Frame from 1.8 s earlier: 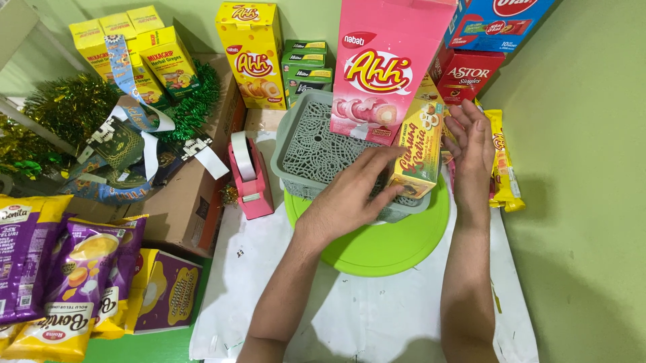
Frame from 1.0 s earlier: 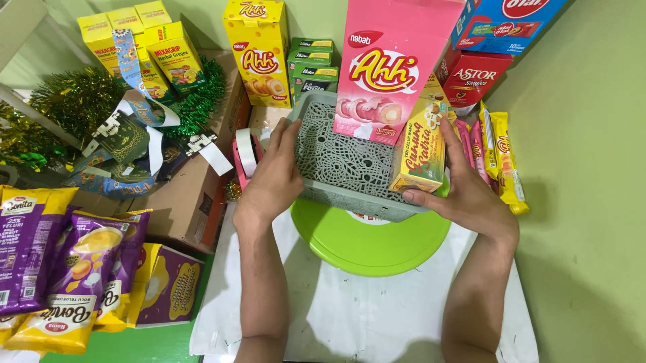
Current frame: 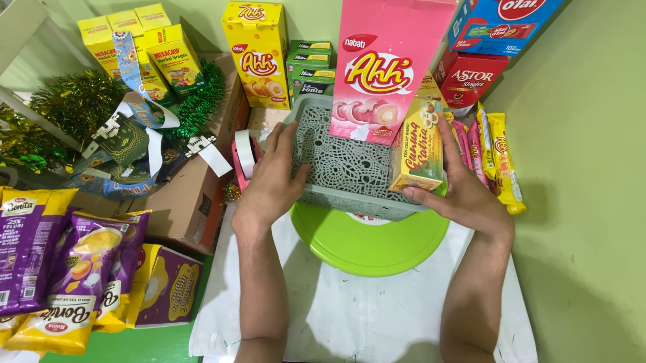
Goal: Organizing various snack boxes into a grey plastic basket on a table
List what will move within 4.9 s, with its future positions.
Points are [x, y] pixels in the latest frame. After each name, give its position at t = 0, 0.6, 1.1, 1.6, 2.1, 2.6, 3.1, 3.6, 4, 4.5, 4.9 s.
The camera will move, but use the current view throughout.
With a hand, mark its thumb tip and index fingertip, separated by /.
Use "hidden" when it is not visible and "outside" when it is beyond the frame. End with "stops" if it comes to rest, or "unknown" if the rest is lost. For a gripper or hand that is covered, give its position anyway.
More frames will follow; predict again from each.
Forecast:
tall pink Nabati Ahh box: [382, 71] [375, 72] [376, 72] [377, 73] [374, 75] stops
left hand: [306, 167]/[295, 121] [338, 145]/[297, 88] [345, 134]/[321, 67] [343, 133]/[332, 76] [351, 142]/[332, 83] [339, 138]/[336, 94] [337, 140]/[332, 89] [338, 141]/[330, 89] [337, 140]/[330, 91] [337, 141]/[334, 97] [338, 141]/[334, 96]
right hand: [402, 202]/[439, 118] [447, 141]/[457, 102] [422, 95]/[421, 69] [406, 101]/[397, 89] [407, 104]/[397, 94] [405, 104]/[402, 104] [401, 99]/[397, 96] [403, 99]/[394, 96] [403, 100]/[395, 98] [405, 108]/[382, 100] [407, 107]/[403, 89]

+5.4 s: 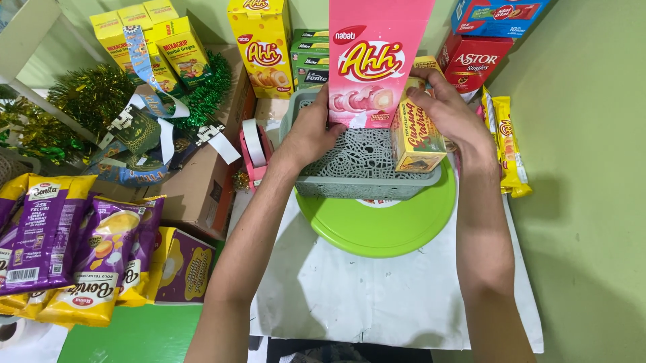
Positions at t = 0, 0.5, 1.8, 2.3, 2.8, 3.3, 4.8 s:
left hand: [342, 127]/[337, 82] [342, 127]/[336, 83] [348, 129]/[330, 82] [351, 131]/[330, 83] [339, 129]/[295, 73] [306, 132]/[274, 99] [311, 162]/[284, 126]
right hand: [409, 90]/[404, 76] [409, 90]/[403, 75] [398, 100]/[398, 79] [401, 97]/[401, 75] [444, 71]/[427, 68] [457, 108]/[441, 99] [480, 112]/[462, 103]

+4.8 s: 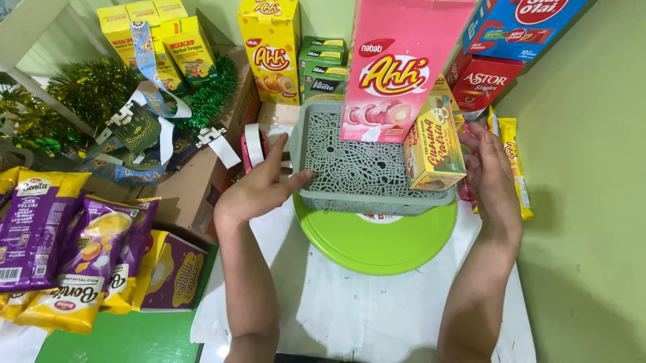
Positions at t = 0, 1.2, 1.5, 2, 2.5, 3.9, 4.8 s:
tall pink Nabati Ahh box: [397, 73] [397, 73] [397, 73] [428, 68] [432, 72] [411, 72] [393, 74]
yellow Gunung Satria tea box: [434, 145] [434, 145] [434, 145] [439, 162] [440, 162] [438, 155] [432, 144]
left hand: [314, 175]/[288, 135] [385, 182]/[376, 144] [396, 205]/[381, 158] [404, 201]/[402, 167] [408, 196]/[407, 162] [416, 194]/[404, 171] [311, 156]/[288, 127]
right hand: [489, 135]/[471, 124] [508, 129]/[499, 106] [507, 131]/[494, 112] [480, 128]/[459, 120] [477, 130]/[460, 144] [483, 133]/[490, 114] [417, 195]/[439, 125]

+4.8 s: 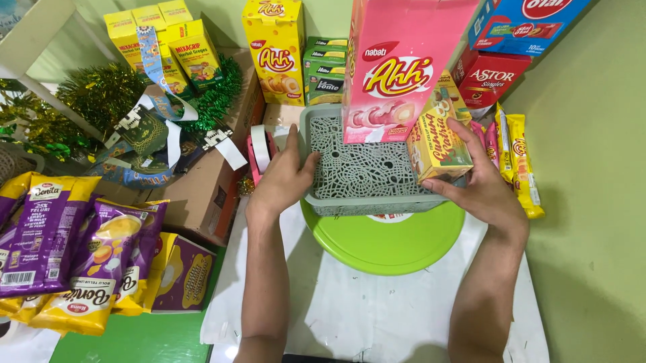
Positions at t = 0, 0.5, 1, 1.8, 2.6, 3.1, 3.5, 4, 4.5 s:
left hand: [317, 157]/[293, 128] [315, 151]/[292, 124] [320, 139]/[272, 107] [337, 154]/[325, 114] [332, 170]/[332, 127] [331, 169]/[334, 128] [334, 167]/[337, 128] [334, 157]/[336, 126] [312, 149]/[311, 113]
right hand: [424, 194]/[446, 123] [424, 201]/[446, 128] [431, 189]/[491, 105] [379, 189]/[390, 143] [328, 188]/[357, 142] [329, 185]/[352, 147] [335, 182]/[359, 147] [373, 205]/[378, 161] [489, 139]/[495, 115]

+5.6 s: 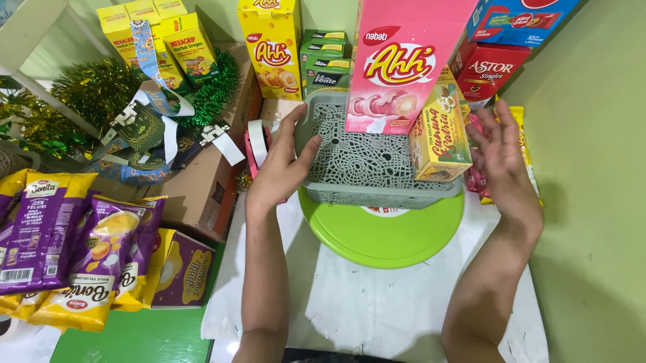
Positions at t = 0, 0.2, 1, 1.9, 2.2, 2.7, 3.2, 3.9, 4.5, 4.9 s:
yellow Gunung Satria tea box: [450, 81] [450, 81] [450, 81] [340, 122] [316, 131] [301, 138] [262, 80] [329, 111] [329, 130] [324, 129]
left hand: [317, 138]/[304, 106] [309, 142]/[305, 107] [313, 132]/[305, 98] [314, 155]/[272, 90] [288, 139]/[260, 90] [311, 193]/[235, 138] [266, 119]/[242, 125] [352, 153]/[299, 125] [312, 120]/[291, 88] [320, 103]/[308, 80]
right hand: [489, 145]/[500, 101] [531, 124]/[519, 99] [438, 108]/[449, 94] [337, 200]/[381, 151] [339, 186]/[365, 135] [380, 166]/[421, 117] [550, 143]/[580, 125] [445, 131]/[465, 106] [445, 132]/[458, 106] [444, 130]/[456, 104]

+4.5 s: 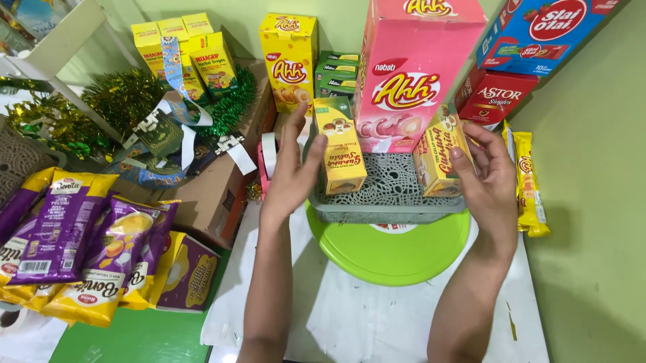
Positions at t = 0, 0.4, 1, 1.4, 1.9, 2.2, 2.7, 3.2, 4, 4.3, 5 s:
left hand: [323, 135]/[305, 104] [332, 119]/[322, 96] [338, 111]/[338, 101] [338, 108]/[335, 93] [337, 210]/[307, 107] [345, 184]/[321, 117] [343, 178]/[328, 108] stops
right hand: [452, 151]/[465, 127] [451, 150]/[463, 126] [445, 150]/[457, 123] [445, 151]/[457, 125] [432, 171]/[459, 123] [430, 199]/[459, 130] [434, 192]/[464, 127] stops

